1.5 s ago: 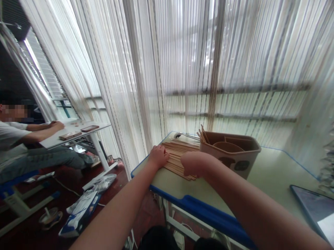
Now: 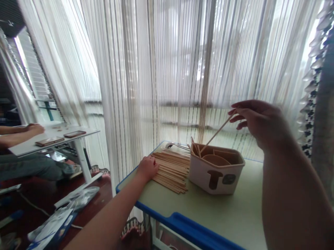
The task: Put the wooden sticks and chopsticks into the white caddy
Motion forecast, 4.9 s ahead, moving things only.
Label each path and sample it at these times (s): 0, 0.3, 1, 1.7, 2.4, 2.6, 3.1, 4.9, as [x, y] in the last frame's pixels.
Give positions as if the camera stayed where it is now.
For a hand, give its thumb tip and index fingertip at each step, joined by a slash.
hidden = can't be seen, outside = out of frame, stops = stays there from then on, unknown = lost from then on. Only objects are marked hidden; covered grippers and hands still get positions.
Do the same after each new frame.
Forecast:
wooden stick: [216, 134] [223, 136] [194, 182] [198, 146] [193, 147] hidden hidden hidden
left hand: [157, 164]/[155, 165] [157, 163]/[155, 166] [156, 163]/[155, 166] [157, 163]/[155, 166] [157, 163]/[155, 165] [157, 163]/[155, 165] [155, 162]/[153, 164] [156, 157]/[152, 162]
right hand: [236, 110]/[232, 107] [252, 104]/[248, 99] [202, 140]/[195, 140] [204, 130]/[202, 130] [190, 148]/[196, 153] [182, 148]/[190, 151] [174, 178]/[176, 177] [183, 144]/[185, 146]

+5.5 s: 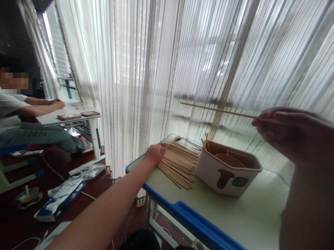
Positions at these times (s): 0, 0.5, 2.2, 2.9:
wooden stick: [224, 112] [244, 126] hidden hidden
right hand: [264, 116]/[260, 120] [265, 108]/[263, 110] [175, 168]/[177, 170] [223, 114]/[213, 121]

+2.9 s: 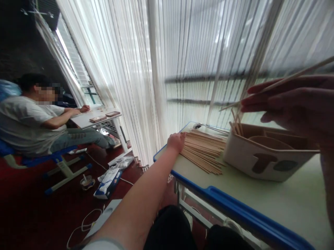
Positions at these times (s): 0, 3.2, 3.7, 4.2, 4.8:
wooden stick: hidden [221, 146] [296, 102] [284, 102] [239, 121]
left hand: [185, 133]/[182, 139] [194, 133]/[192, 138] [200, 136]/[195, 140] stops
right hand: [274, 82]/[256, 96] [241, 144]/[244, 144] outside [318, 71]/[317, 57] [240, 106]/[232, 120]

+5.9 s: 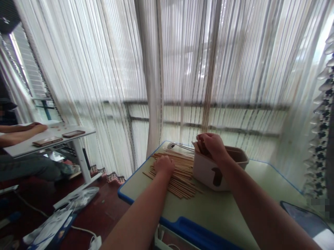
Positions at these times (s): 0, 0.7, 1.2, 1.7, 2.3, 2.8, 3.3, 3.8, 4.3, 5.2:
wooden stick: hidden hidden hidden [180, 179] [195, 153] [201, 147] [206, 141] hidden hidden hidden
left hand: [172, 160]/[168, 161] [170, 160]/[168, 161] [164, 159]/[164, 161] [165, 159]/[165, 160] [166, 155]/[167, 157] [170, 156]/[169, 158] [169, 156]/[169, 159] [167, 156]/[168, 158] stops
right hand: [202, 138]/[197, 139] [205, 132]/[201, 125] unknown

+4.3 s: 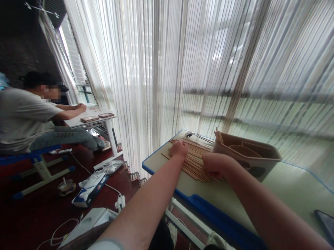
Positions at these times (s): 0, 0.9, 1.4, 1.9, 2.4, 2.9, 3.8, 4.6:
wooden stick: hidden [202, 155] [228, 129] [259, 114] [219, 136] hidden hidden hidden
right hand: [207, 171]/[206, 171] [213, 169]/[218, 172] [253, 116]/[252, 121] [309, 94]/[299, 96] [223, 127]/[222, 131] [252, 116]/[259, 108] [212, 173]/[212, 172] [216, 176]/[215, 177]

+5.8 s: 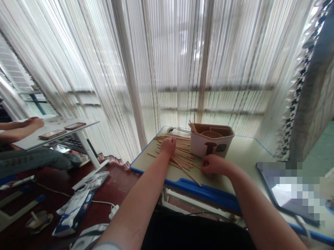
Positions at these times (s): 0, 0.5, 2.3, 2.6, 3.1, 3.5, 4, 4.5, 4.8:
wooden stick: [194, 165] [195, 162] [215, 120] [204, 122] [202, 126] [201, 125] [194, 124] stops
wooden stick: [186, 172] [186, 172] [186, 172] [186, 172] [186, 172] [188, 158] [180, 150] [187, 144] [188, 135]
left hand: [175, 137]/[174, 142] [178, 132]/[177, 135] [176, 138]/[176, 140] [180, 141]/[179, 142] [173, 162]/[176, 157] [174, 158]/[174, 156] [175, 152]/[176, 152] [178, 150]/[179, 148] [181, 145]/[181, 145]
right hand: [205, 170]/[205, 171] [207, 169]/[208, 172] [226, 104]/[222, 104] [204, 112]/[201, 110] [198, 114]/[197, 118] [199, 113]/[198, 115] [194, 113]/[196, 113] [197, 138]/[197, 140] [195, 128]/[197, 130]

